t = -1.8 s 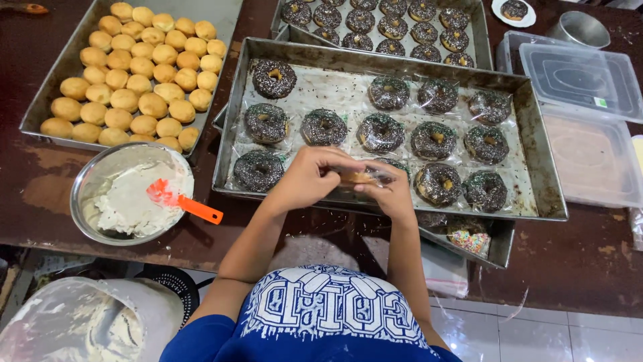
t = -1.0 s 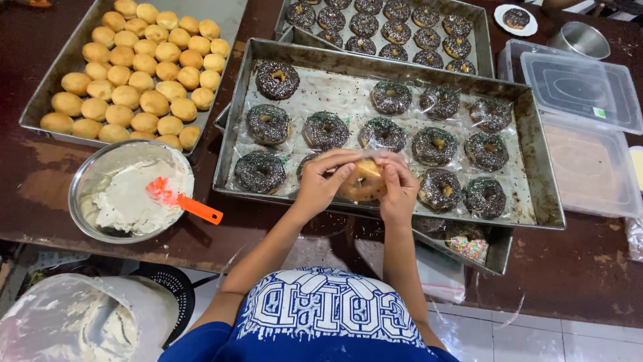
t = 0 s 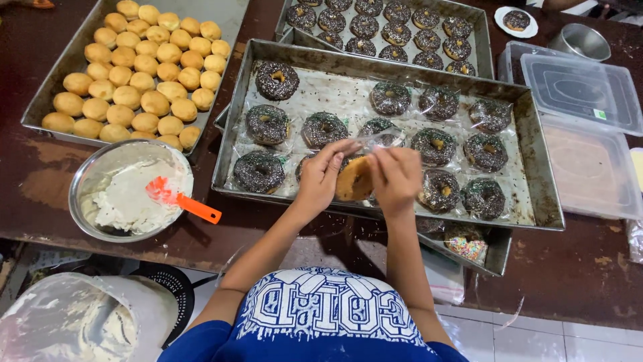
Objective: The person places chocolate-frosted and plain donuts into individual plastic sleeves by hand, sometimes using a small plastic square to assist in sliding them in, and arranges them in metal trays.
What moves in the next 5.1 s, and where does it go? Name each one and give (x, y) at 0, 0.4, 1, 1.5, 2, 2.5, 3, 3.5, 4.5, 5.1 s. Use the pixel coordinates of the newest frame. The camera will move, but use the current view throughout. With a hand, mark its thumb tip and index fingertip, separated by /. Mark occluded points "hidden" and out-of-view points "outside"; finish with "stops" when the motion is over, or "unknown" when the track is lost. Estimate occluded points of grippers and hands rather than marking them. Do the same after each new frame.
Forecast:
chocolate sprinkle donut: (356, 179) (353, 184) (359, 190) (355, 185) (356, 196) (362, 202) (364, 263) (343, 207) (333, 74) (340, 79)
clear plastic sleeve: (362, 169) (357, 184) (360, 188) (364, 184) (360, 191) (364, 196) (365, 256) (343, 204) (337, 67) (341, 79)
left hand: (341, 152)/(350, 140) (349, 166)/(358, 150) (353, 171)/(362, 154) (337, 162)/(349, 155) (333, 160)/(344, 157) (329, 178)/(343, 171) (320, 218)/(325, 229) (320, 178)/(326, 168) (314, 55)/(325, 41) (320, 80)/(330, 66)
right hand: (381, 150)/(388, 145) (366, 149)/(367, 146) (369, 152)/(371, 150) (474, 143)/(464, 147) (402, 191)/(413, 161) (410, 189)/(409, 186) (428, 257)/(420, 257) (390, 198)/(389, 176) (368, 63)/(366, 62) (363, 97)/(356, 92)

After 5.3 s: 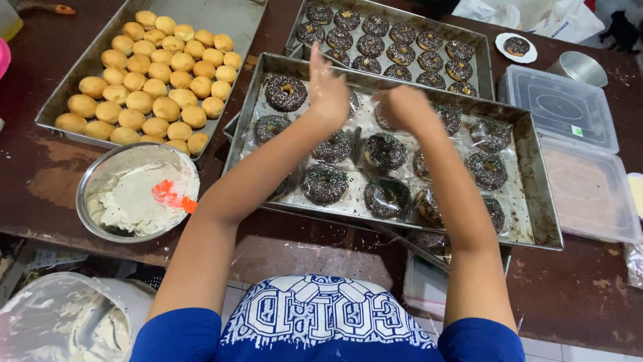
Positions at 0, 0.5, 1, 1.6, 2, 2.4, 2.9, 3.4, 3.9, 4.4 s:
clear plastic sleeve: hidden (428, 291) (428, 291) (428, 291) (434, 298) (455, 285) (395, 228) (229, 169) (195, 185) (198, 172)
left hand: (340, 104)/(339, 75) (376, 268)/(396, 257) (367, 268)/(378, 261) (410, 311)/(409, 306) (424, 312)/(419, 302) (437, 293)/(451, 288) (365, 250)/(392, 239) (186, 211)/(187, 187) (137, 200)/(139, 181) (149, 191)/(150, 168)
right hand: (385, 105)/(374, 101) (561, 346)/(580, 334) (477, 341)/(486, 350) outside outside (518, 303)/(527, 287) (431, 253)/(424, 234) (307, 75)/(294, 61) (312, 70)/(306, 74) (310, 86)/(314, 92)

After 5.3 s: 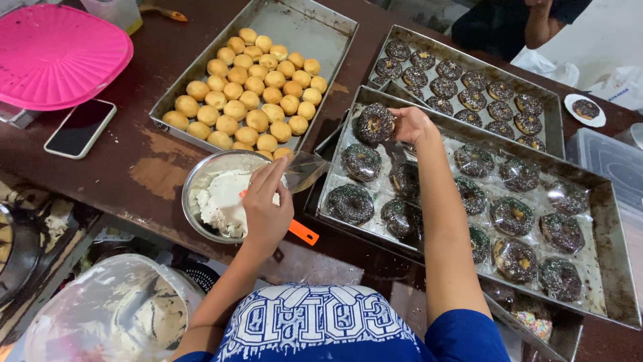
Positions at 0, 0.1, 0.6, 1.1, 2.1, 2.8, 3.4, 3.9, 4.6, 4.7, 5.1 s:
chocolate sprinkle donut: (375, 124) (376, 122) (436, 174) (446, 246) (438, 228) (447, 240) (443, 267) (442, 260) (451, 262) (457, 269) (458, 287)
clear plastic sleeve: (304, 171) (306, 172) (356, 193) (414, 236) (434, 231) (433, 236) (428, 260) (428, 246) (441, 254) (444, 260) (443, 280)
left hand: (279, 183)/(284, 157) (283, 185)/(287, 159) (336, 202)/(346, 174) (401, 233)/(419, 204) (419, 239)/(436, 213) (416, 236)/(437, 210) (427, 278)/(454, 247) (426, 242)/(435, 226) (423, 229)/(430, 227) (428, 231)/(436, 227) (439, 250)/(448, 236)
right hand: (390, 107)/(377, 112) (391, 107)/(378, 110) (470, 163)/(447, 145) (474, 248)/(455, 228) (443, 244)/(445, 227) (430, 257)/(472, 233) (413, 268)/(430, 244) (446, 258)/(440, 240) (490, 250)/(498, 247) (484, 251)/(496, 249) (462, 248)/(470, 240)

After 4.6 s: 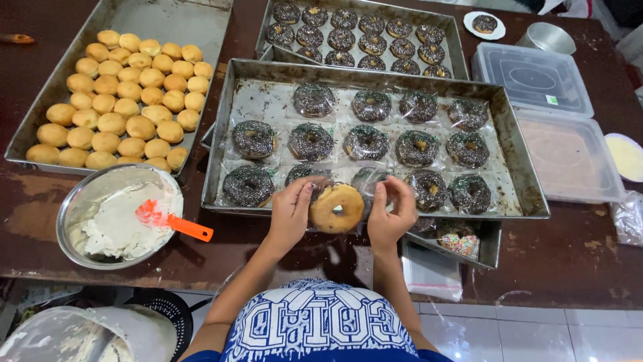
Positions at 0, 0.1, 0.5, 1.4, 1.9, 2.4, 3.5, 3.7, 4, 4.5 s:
chocolate sprinkle donut: (337, 208) (341, 213) (344, 230) (348, 228) (348, 238) (352, 232) (345, 234) (347, 231) (345, 252) (340, 244)
clear plastic sleeve: (342, 203) (343, 208) (344, 227) (351, 219) (348, 237) (361, 224) (346, 229) (348, 229) (342, 252) (335, 246)
left hand: (311, 184)/(322, 179) (317, 184)/(327, 178) (334, 199)/(341, 184) (331, 207)/(344, 187) (340, 215)/(349, 196) (336, 216)/(350, 198) (316, 210)/(328, 194) (308, 209)/(319, 204) (305, 212)/(305, 220) (298, 212)/(301, 211)
right hand: (380, 185)/(385, 181) (370, 187)/(378, 182) (345, 191)/(345, 181) (362, 208)/(368, 198) (358, 197)/(359, 194) (432, 190)/(424, 191) (379, 216)/(375, 200) (384, 215)/(380, 212) (393, 236)/(386, 236) (382, 227)/(379, 231)

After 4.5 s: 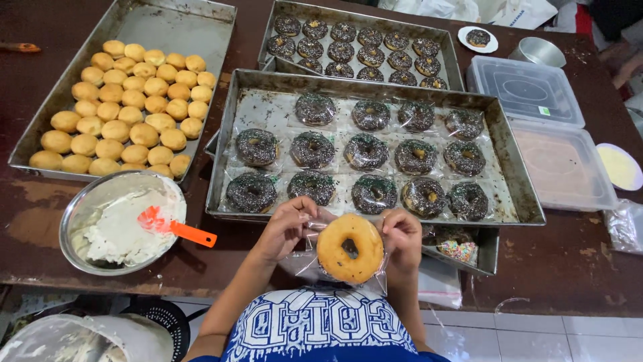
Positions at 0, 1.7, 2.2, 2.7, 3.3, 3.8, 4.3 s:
chocolate sprinkle donut: (350, 247) (271, 100) stops
clear plastic sleeve: (345, 249) (272, 101) stops
left hand: (306, 216)/(310, 215) (233, 118)/(240, 111) (234, 222)/(233, 188) (242, 237)/(242, 217) (248, 200)/(237, 176) (236, 76)/(226, 58) (254, 43)/(242, 40)
right hand: (391, 231)/(388, 234) (361, 135)/(364, 127) (575, 331)/(570, 317) outside/(453, 361) (596, 286)/(598, 282) (552, 130)/(553, 128) (458, 60)/(463, 52)

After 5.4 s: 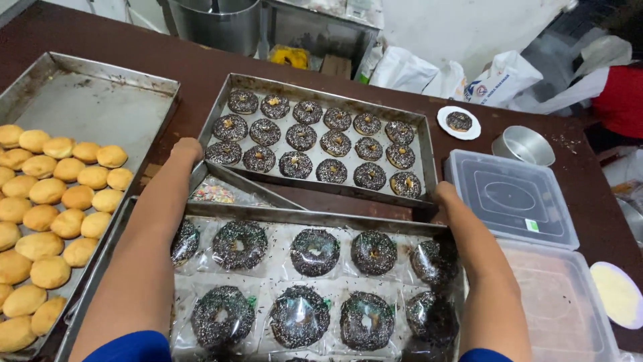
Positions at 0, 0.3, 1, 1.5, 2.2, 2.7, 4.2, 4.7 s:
metal tray of unwrapped chocolate donuts: (320, 139) (321, 143) (317, 134) (320, 135) (311, 303) (309, 307) (312, 296) (312, 296)
left hand: (199, 152)/(194, 150) (208, 156)/(191, 149) (177, 114)/(181, 115) (65, 136)/(92, 113) (17, 242)/(41, 228) (48, 253)/(69, 242) outside outside
right hand: (436, 178)/(452, 180) (438, 182)/(453, 182) (457, 179)/(458, 180) (571, 235)/(573, 238) outside outside outside outside

